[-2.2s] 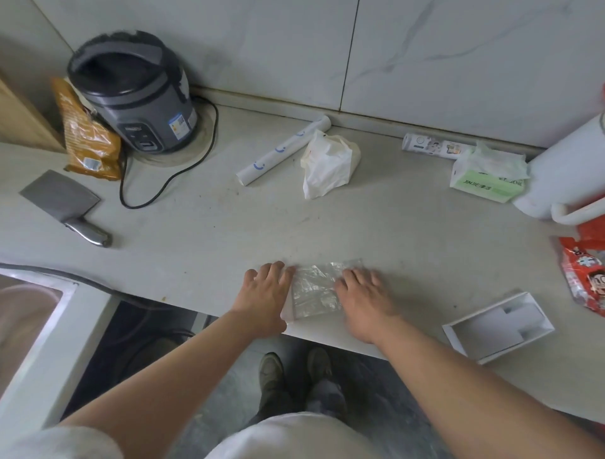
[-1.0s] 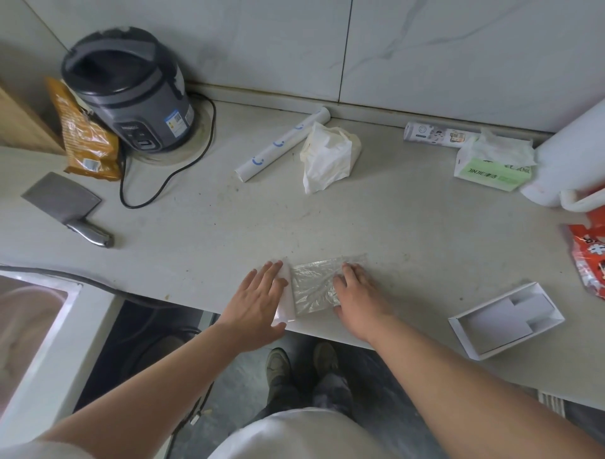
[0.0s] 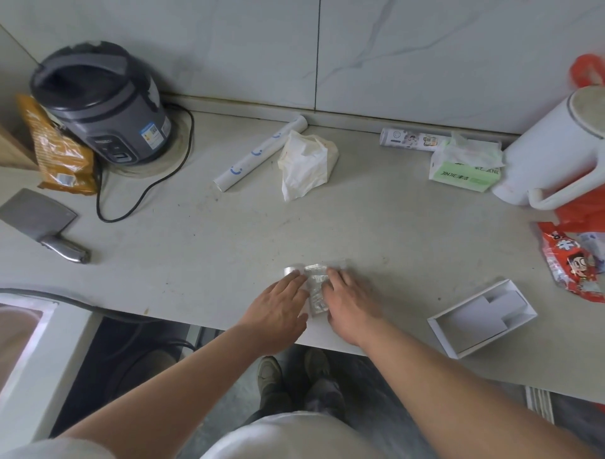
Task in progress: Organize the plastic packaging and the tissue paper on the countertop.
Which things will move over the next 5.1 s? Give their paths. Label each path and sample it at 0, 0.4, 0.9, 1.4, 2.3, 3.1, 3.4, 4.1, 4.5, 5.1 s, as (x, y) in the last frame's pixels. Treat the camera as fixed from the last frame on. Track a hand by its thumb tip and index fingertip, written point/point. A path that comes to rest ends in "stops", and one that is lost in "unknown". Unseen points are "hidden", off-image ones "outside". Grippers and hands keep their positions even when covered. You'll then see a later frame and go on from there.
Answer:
small roll of clear plastic bags: (299, 292) (308, 289) (317, 288) (334, 289) (344, 289) (303, 267) (295, 244) (288, 229) (273, 212) (269, 211)
left hand: (307, 310)/(309, 284) (312, 302)/(314, 278) (323, 300)/(319, 289) (335, 300)/(336, 297) (337, 285)/(358, 274) (295, 266)/(301, 240) (271, 255)/(284, 230) (277, 241)/(278, 219) (276, 222)/(272, 188) (252, 164)/(248, 146)
right hand: (331, 305)/(325, 282) (337, 307)/(331, 281) (351, 308)/(339, 289) (361, 306)/(355, 297) (343, 300)/(354, 293) (310, 271)/(314, 264) (301, 247)/(306, 242) (298, 210)/(300, 203) (311, 174)/(312, 154) (311, 172)/(313, 134)

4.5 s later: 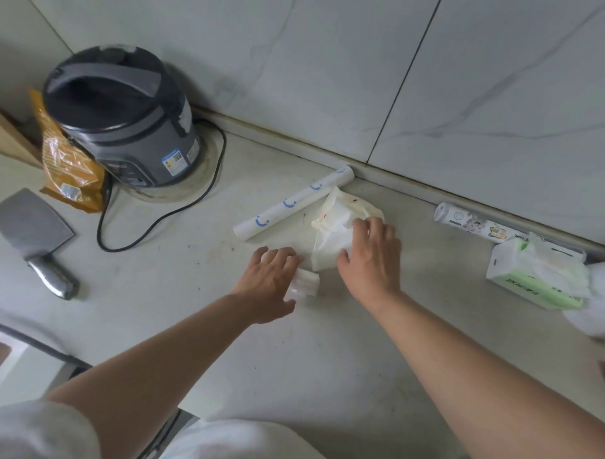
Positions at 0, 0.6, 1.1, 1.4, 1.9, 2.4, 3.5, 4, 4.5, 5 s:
small roll of clear plastic bags: (295, 281) (290, 279) (290, 279) (290, 279) (290, 279) (290, 279) (287, 277) (294, 275) (308, 279) (311, 274)
long white cling film roll with blue marks: (294, 203) (294, 202) (273, 206) (264, 210) (259, 213) (271, 209) (277, 207) (294, 212) (298, 215) (308, 150)
cream pack of white tissues: (346, 225) (346, 225) (342, 218) (346, 205) (348, 189) (357, 188) stops
left hand: (296, 301)/(300, 258) (282, 219)/(282, 196) (259, 225)/(258, 205) (251, 228)/(248, 207) (247, 231)/(244, 211) (263, 229)/(253, 214) (271, 224)/(267, 213) (287, 233)/(281, 215) (295, 235)/(284, 215) (299, 198)/(292, 176)
right hand: (350, 255)/(357, 233) (348, 244)/(361, 201) (343, 236)/(362, 189) (344, 223)/(357, 197) (348, 210)/(363, 182) (315, 241)/(317, 217) (295, 286)/(297, 273) (306, 284)/(305, 272) (321, 289)/(320, 277) (322, 281)/(322, 271)

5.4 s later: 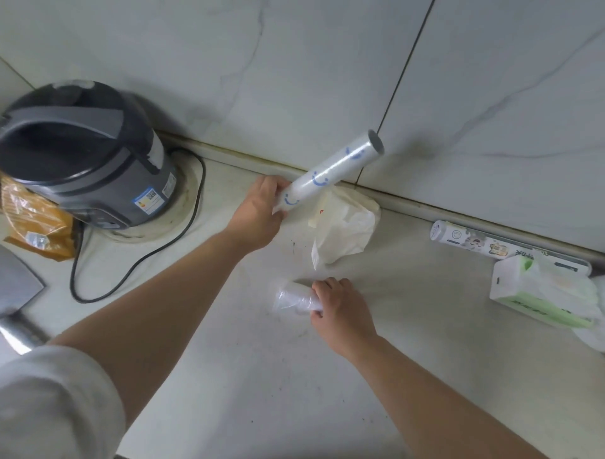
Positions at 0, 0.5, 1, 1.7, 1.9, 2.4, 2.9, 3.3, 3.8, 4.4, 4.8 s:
small roll of clear plastic bags: (306, 299) (309, 293) (310, 278) (314, 278) (312, 274) (312, 274) (315, 275) (286, 254) (261, 204) (233, 187) (231, 184)
long white cling film roll with blue marks: (314, 181) (256, 186) (244, 188) (269, 183) stops
left hand: (280, 213)/(284, 190) (224, 203)/(234, 181) (217, 202)/(224, 179) (241, 187)/(251, 174) (270, 193)/(260, 176) (283, 201)/(276, 191) (301, 285)/(308, 262) (269, 260)/(276, 237) (241, 212)/(247, 189) (225, 210)/(234, 184) (238, 222)/(251, 190)
right hand: (318, 307)/(317, 297) (322, 303)/(321, 293) (323, 288)/(323, 276) (328, 284)/(327, 275) (327, 281)/(326, 272) (326, 281)/(325, 269) (327, 293)/(332, 273) (298, 270)/(302, 259) (269, 212)/(273, 203) (244, 194)/(247, 185) (282, 204)/(288, 178)

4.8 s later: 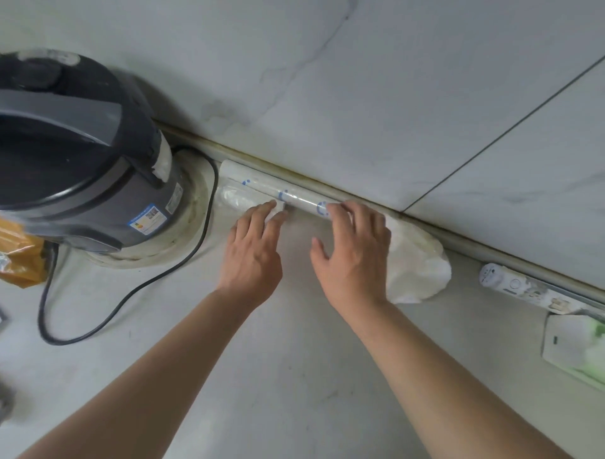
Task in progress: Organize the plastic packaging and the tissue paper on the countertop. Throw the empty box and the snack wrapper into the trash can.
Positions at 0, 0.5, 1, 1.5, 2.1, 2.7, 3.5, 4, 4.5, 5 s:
cream pack of white tissues: (408, 260) (406, 263) (346, 280) (318, 248) (317, 255) (313, 264) stops
left hand: (260, 253)/(279, 215) (365, 293)/(384, 251) (321, 319)/(320, 269) (296, 274)/(292, 233) (285, 299)/(272, 251) outside outside outside outside outside
right hand: (322, 241)/(333, 209) (396, 288)/(415, 248) (342, 305)/(351, 270) (306, 262)/(323, 235) (321, 291)/(354, 255) outside outside outside outside outside

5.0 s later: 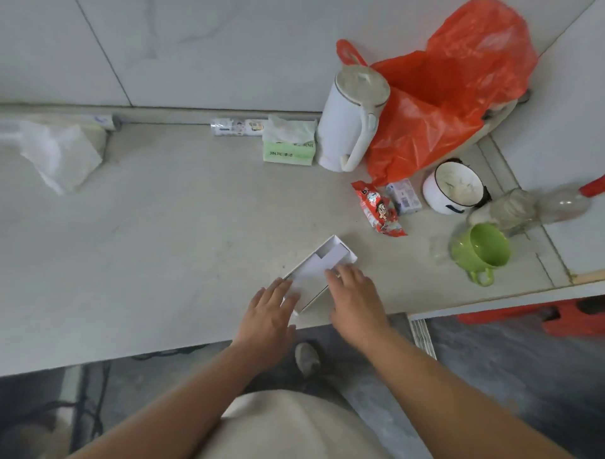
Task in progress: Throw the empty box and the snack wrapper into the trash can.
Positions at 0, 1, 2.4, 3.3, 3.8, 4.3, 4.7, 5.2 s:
empty white cardboard box: (318, 274) (244, 354) outside outside outside outside stops
left hand: (294, 325)/(298, 291) (282, 415)/(250, 388) outside unknown
right hand: (339, 303)/(328, 268) (281, 369)/(250, 344) outside outside outside outside outside outside

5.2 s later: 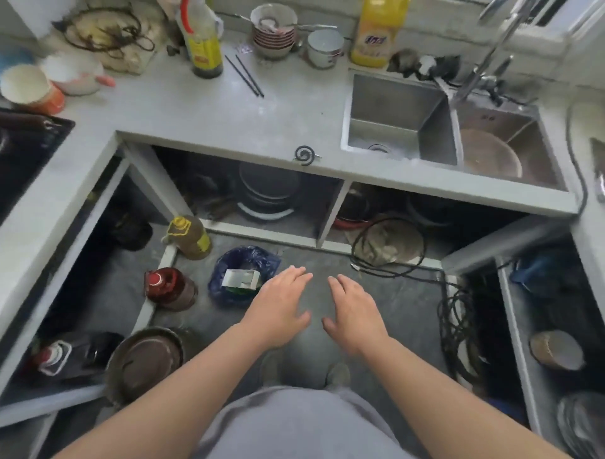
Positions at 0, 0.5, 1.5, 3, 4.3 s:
red snack wrapper: hidden outside outside outside (506, 361)
left hand: (311, 308)/(311, 269) (529, 458)/(553, 414) outside outside (505, 416)/(502, 364)
right hand: (323, 315)/(332, 275) outside/(600, 455) outside outside (559, 438)/(531, 385)

